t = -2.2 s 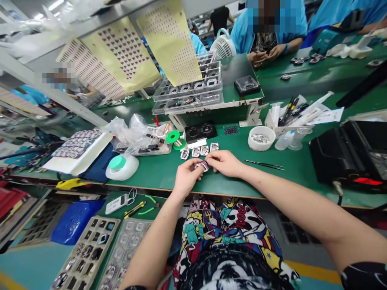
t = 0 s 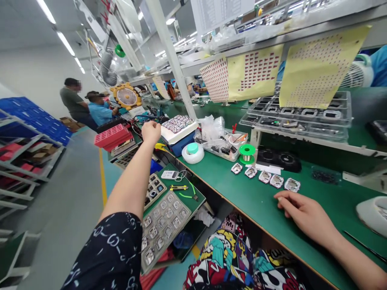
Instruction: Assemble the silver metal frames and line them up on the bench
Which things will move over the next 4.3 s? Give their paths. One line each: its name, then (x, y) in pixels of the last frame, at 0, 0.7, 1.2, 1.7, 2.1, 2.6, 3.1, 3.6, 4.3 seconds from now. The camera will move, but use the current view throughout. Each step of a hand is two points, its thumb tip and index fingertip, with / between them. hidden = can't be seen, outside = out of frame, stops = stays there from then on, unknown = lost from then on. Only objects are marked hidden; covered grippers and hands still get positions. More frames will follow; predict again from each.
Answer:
silver metal frame: hidden hidden hidden hidden (214, 164) (273, 200) (277, 198) hidden hidden
right hand: (279, 198)/(275, 197) (280, 199)/(274, 202) (281, 201)/(274, 202) (277, 197)/(272, 200) (276, 201)/(272, 202) (279, 207)/(274, 199) (286, 202)/(280, 201) (291, 202)/(284, 199) (290, 202)/(284, 200)

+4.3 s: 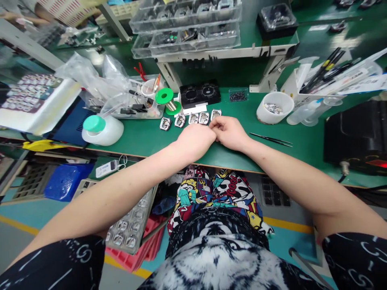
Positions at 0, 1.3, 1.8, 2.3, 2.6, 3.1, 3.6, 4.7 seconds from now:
silver metal frame: hidden hidden hidden hidden (208, 136) (206, 137) (205, 139) (154, 137)
right hand: (215, 131)/(210, 132) (217, 131)/(211, 130) (218, 130)/(215, 132) (215, 131)/(211, 131) (211, 128)/(208, 131) (206, 134)/(209, 138) stops

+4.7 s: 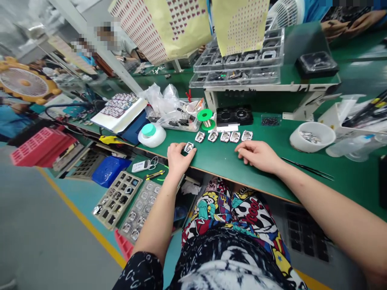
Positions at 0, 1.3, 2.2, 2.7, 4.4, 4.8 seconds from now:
silver metal frame: hidden hidden (219, 163) (237, 158) hidden hidden
left hand: (194, 149)/(189, 146) (104, 118)/(103, 114) (215, 173)/(220, 167) (238, 158)/(234, 150) (236, 168)/(238, 171) (236, 168)/(237, 168)

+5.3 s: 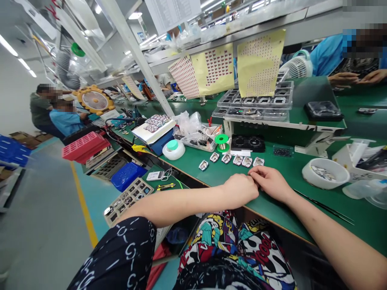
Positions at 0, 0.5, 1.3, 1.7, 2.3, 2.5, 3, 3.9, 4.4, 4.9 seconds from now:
silver metal frame: hidden (248, 176) (247, 175) (247, 178) (211, 170) stops
left hand: (245, 188)/(248, 187) (254, 174)/(250, 171) (253, 180)/(251, 167) (252, 181)/(251, 170) (214, 171)/(213, 163) (214, 171)/(213, 163) (212, 169)/(210, 163) (146, 130)/(143, 130) unknown

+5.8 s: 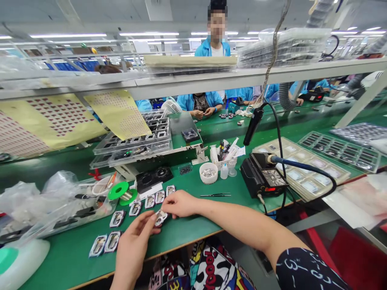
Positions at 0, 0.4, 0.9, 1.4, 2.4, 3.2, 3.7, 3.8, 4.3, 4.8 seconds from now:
left hand: (158, 215)/(154, 211) (162, 215)/(158, 211) (163, 217)/(159, 212) (163, 216)/(159, 212) (163, 215)/(159, 213) (165, 216)/(172, 215) unknown
right hand: (162, 210)/(163, 213) (162, 211)/(162, 212) (162, 212)/(163, 214) (162, 213)/(162, 214) (161, 214)/(162, 212) (164, 198)/(168, 203) (163, 200)/(167, 205) (162, 200)/(167, 205) (163, 198)/(169, 206) (168, 197)/(167, 205)

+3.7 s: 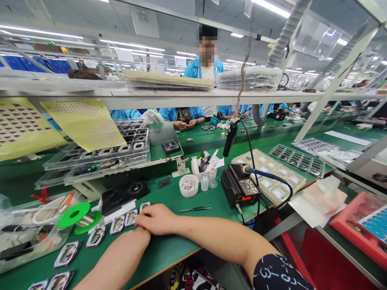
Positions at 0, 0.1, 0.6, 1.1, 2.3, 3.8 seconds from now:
right hand: (134, 222)/(139, 227) (134, 222)/(139, 228) (135, 220)/(141, 228) (141, 217)/(140, 227) unknown

